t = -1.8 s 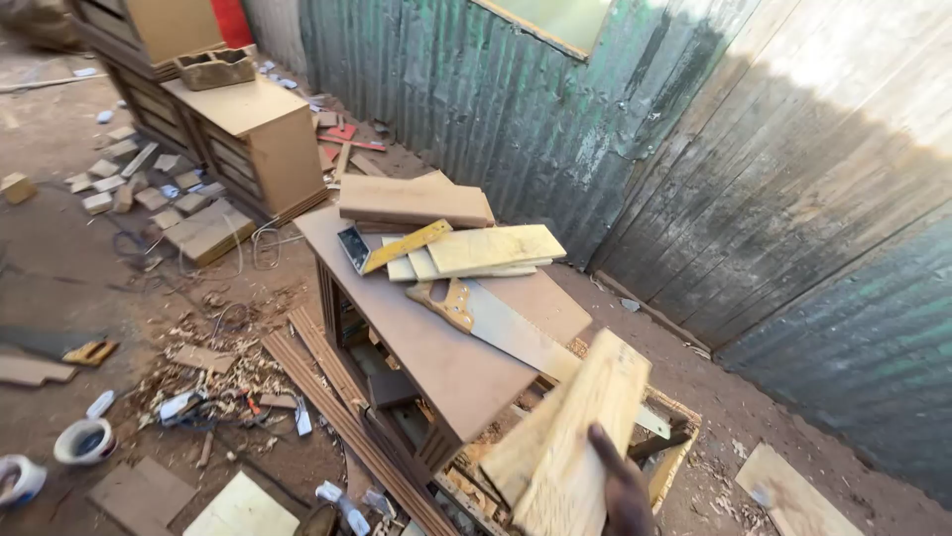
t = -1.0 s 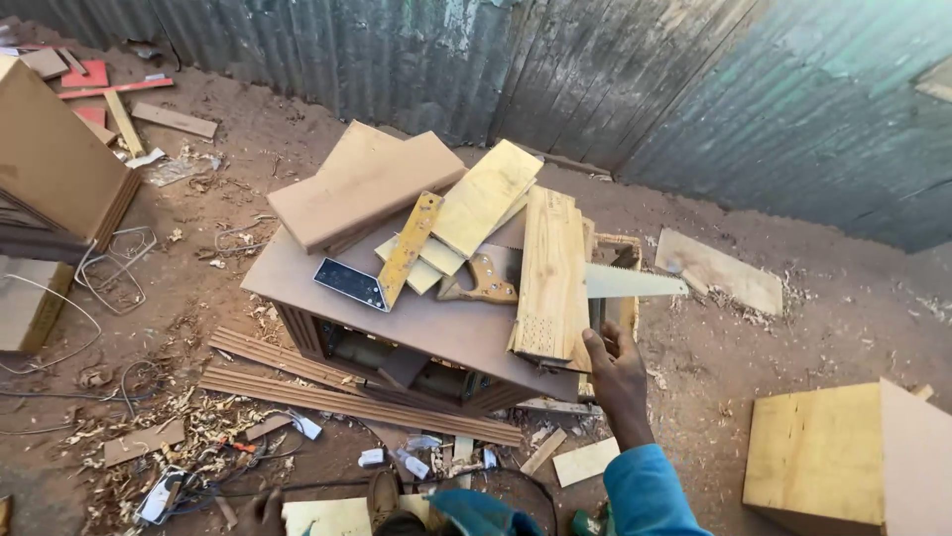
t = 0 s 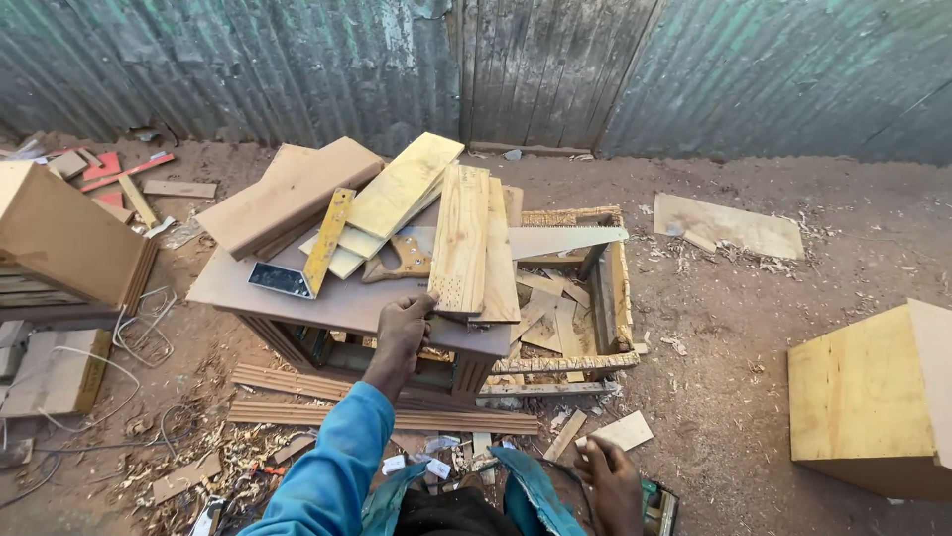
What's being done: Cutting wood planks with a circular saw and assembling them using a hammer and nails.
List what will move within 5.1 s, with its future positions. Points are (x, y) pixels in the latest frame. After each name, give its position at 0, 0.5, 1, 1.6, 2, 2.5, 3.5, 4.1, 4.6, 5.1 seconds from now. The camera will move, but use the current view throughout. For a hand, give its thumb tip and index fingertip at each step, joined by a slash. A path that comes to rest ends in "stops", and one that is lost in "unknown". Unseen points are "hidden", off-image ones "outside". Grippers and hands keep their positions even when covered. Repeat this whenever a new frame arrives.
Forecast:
pale plank marked DPL: (498, 256) (488, 253) (541, 274) (607, 488) (698, 398) (625, 370) (617, 430) (564, 412) (468, 368) (415, 262)
left hand: (437, 293)/(431, 307) (388, 336)/(388, 341) (507, 324)/(512, 310) (591, 414)/(587, 419) (524, 300)/(510, 270) (520, 286)/(512, 262) (552, 300)/(532, 271) (536, 365)/(575, 324) (340, 341)/(325, 321) (343, 402)/(341, 387)
right hand: (592, 444)/(588, 438) (500, 293)/(512, 302) (527, 378)/(517, 356) outside/(667, 528) (709, 427)/(710, 427) (636, 385)/(629, 390) (612, 457)/(626, 437) unknown

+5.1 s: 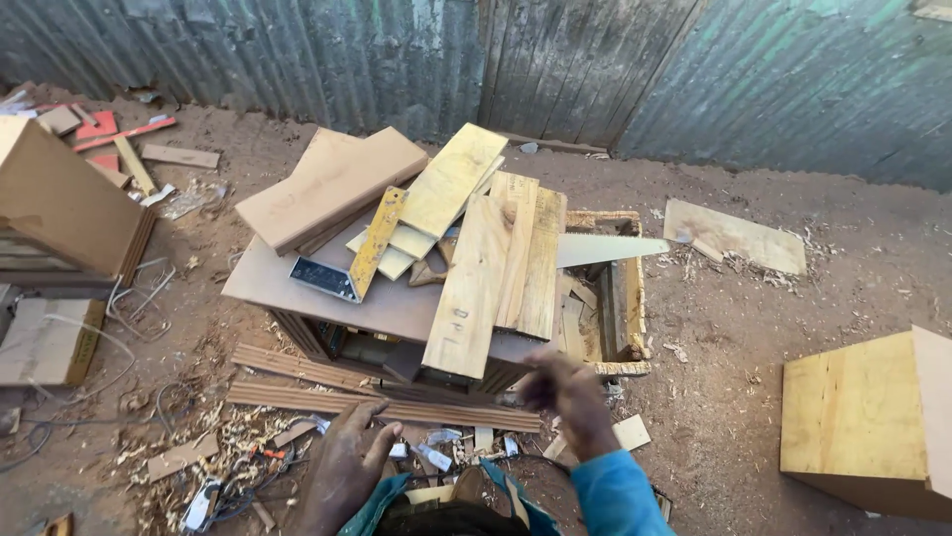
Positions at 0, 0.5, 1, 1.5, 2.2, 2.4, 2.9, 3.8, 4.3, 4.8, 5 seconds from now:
weathered plank with small blue tag: (541, 264) (539, 257) (609, 299) (636, 414) (644, 460) (645, 438) (669, 358) (619, 381) (598, 430) (569, 459) (516, 451)
left hand: (396, 425)/(389, 406) (455, 430)/(446, 412) (470, 439)/(469, 418) (612, 404)/(592, 415) (661, 397)/(639, 388) (623, 341)/(611, 327) (589, 328)/(590, 330) (593, 319)/(594, 325) (626, 352)/(613, 309) (543, 380)/(565, 347) (455, 373)/(478, 334)
right hand: (545, 349)/(522, 366) (532, 291)/(537, 307) (625, 340)/(614, 332) (609, 440)/(596, 447) (684, 528)/(672, 507) (687, 491)/(671, 485) (675, 394)/(665, 403) (620, 399)/(619, 392) (609, 483)/(604, 466) outside/(589, 499) (571, 532)/(579, 501)

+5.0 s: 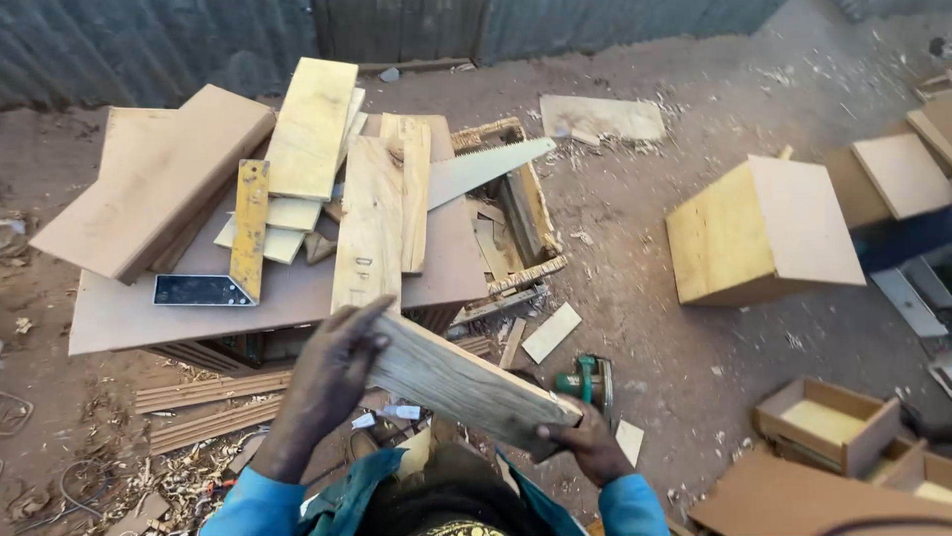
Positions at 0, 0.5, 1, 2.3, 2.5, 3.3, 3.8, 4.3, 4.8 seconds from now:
weathered plank with small blue tag: (469, 384) (371, 401) (319, 457) (299, 368) (307, 366) (301, 397) (360, 411) (452, 452) outside
left hand: (382, 341)/(392, 294) (261, 415)/(245, 389) (326, 498)/(330, 406) (333, 419)/(282, 356) (337, 421)/(289, 360) (327, 444)/(284, 391) (373, 468)/(342, 401) (450, 500)/(413, 440) outside/(429, 532)
right hand: (537, 432)/(536, 402) (441, 420)/(450, 391) (338, 449)/(326, 426) (325, 361)/(323, 314) (333, 357)/(329, 317) (320, 388)/(319, 332) (362, 402)/(383, 338) (482, 429)/(481, 389) (481, 505)/(489, 467)

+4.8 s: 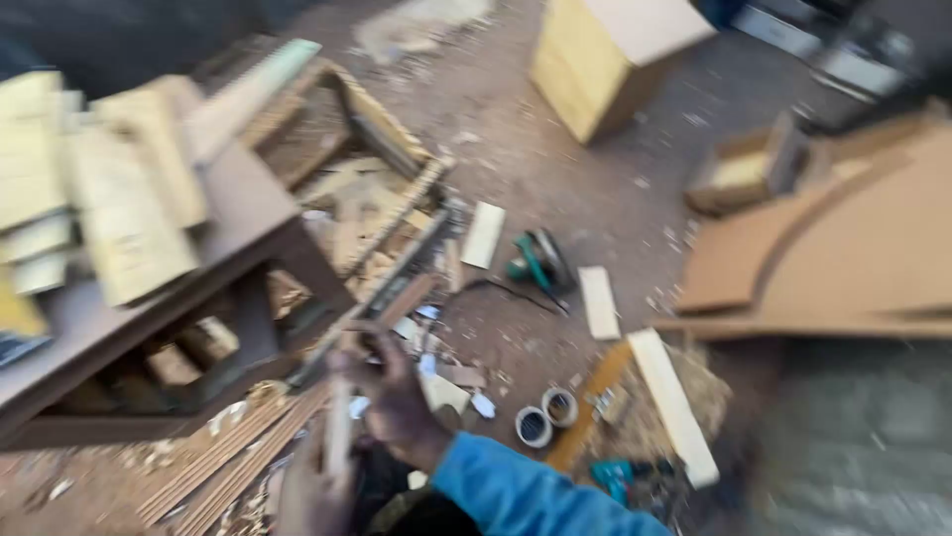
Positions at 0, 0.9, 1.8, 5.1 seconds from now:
weathered plank with small blue tag: (341, 417) outside outside hidden
left hand: (366, 441)/(350, 417) outside outside unknown
right hand: (340, 357)/(345, 329) outside (365, 480)/(377, 460) (454, 442)/(463, 433)

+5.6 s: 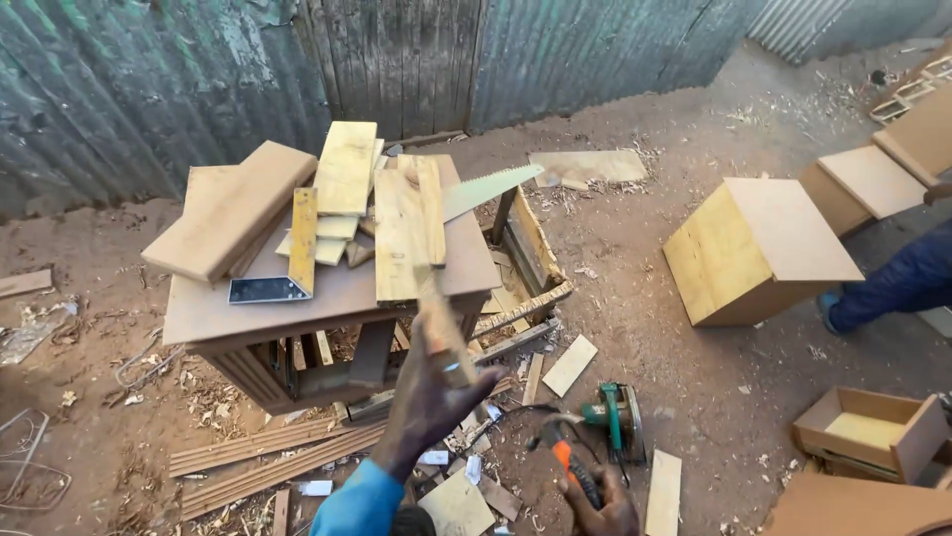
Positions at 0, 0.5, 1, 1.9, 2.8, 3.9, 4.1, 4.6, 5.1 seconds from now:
weathered plank with small blue tag: (445, 328) (478, 172) (486, 152) (489, 153) (486, 154) (479, 163) (485, 161) (487, 159) (492, 209)
claw hammer with orange and black handle: (570, 459) (590, 369) (588, 212) (586, 147) (591, 156) (562, 217) (659, 144) (606, 207) (649, 238)
left hand: (505, 373)/(443, 301) (507, 211)/(459, 164) (511, 199)/(460, 161) (516, 194)/(462, 159) (510, 197)/(455, 158) (503, 195)/(449, 159) (509, 196)/(453, 162) (511, 208)/(457, 169) (488, 198)/(500, 203)
right hand: (562, 479)/(577, 487) (569, 392)/(576, 393) (602, 238)/(589, 233) (581, 174)/(582, 138) (581, 175)/(590, 149) (564, 225)/(560, 190) (611, 168)/(632, 136) (592, 231)/(589, 217) (633, 258)/(626, 243)

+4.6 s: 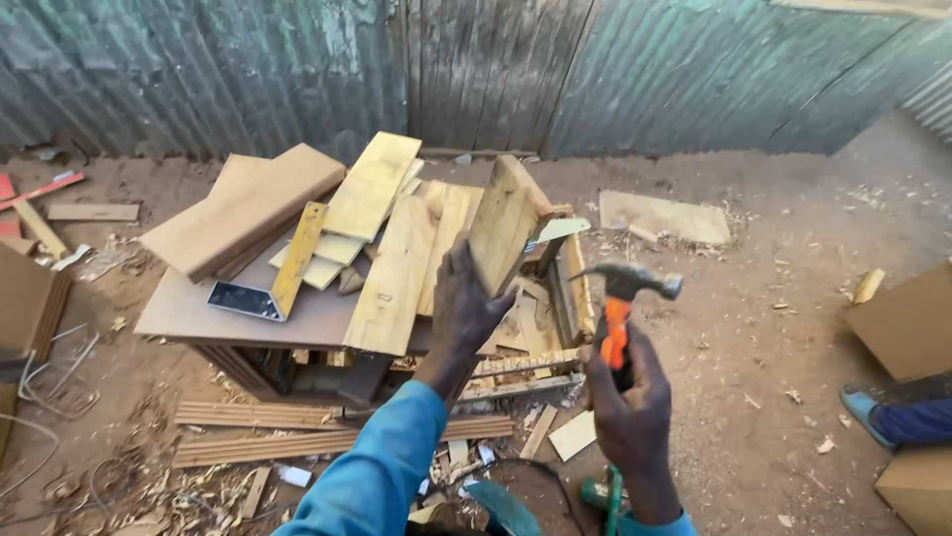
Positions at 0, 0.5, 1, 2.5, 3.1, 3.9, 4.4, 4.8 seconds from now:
weathered plank with small blue tag: (506, 223) (488, 285) (463, 222) (511, 269) (516, 265) (525, 266) (468, 291) (513, 392)
claw hammer with orange and black handle: (617, 325) (664, 377) (551, 320) (560, 354) (528, 356) (528, 367) (577, 425) (621, 398)
left hand: (520, 282)/(468, 226) (485, 273)/(501, 280) (514, 279)/(514, 274) (562, 242)/(546, 215) (562, 242)/(543, 218) (560, 238)/(539, 215) (459, 238)/(423, 237) (410, 415)/(407, 411)
right hand: (590, 351)/(596, 328) (636, 395)/(635, 372) (513, 337)/(536, 330) (532, 357)/(541, 348) (514, 365)/(526, 352) (524, 370)/(526, 363) (564, 397)/(561, 393) (639, 383)/(621, 336)

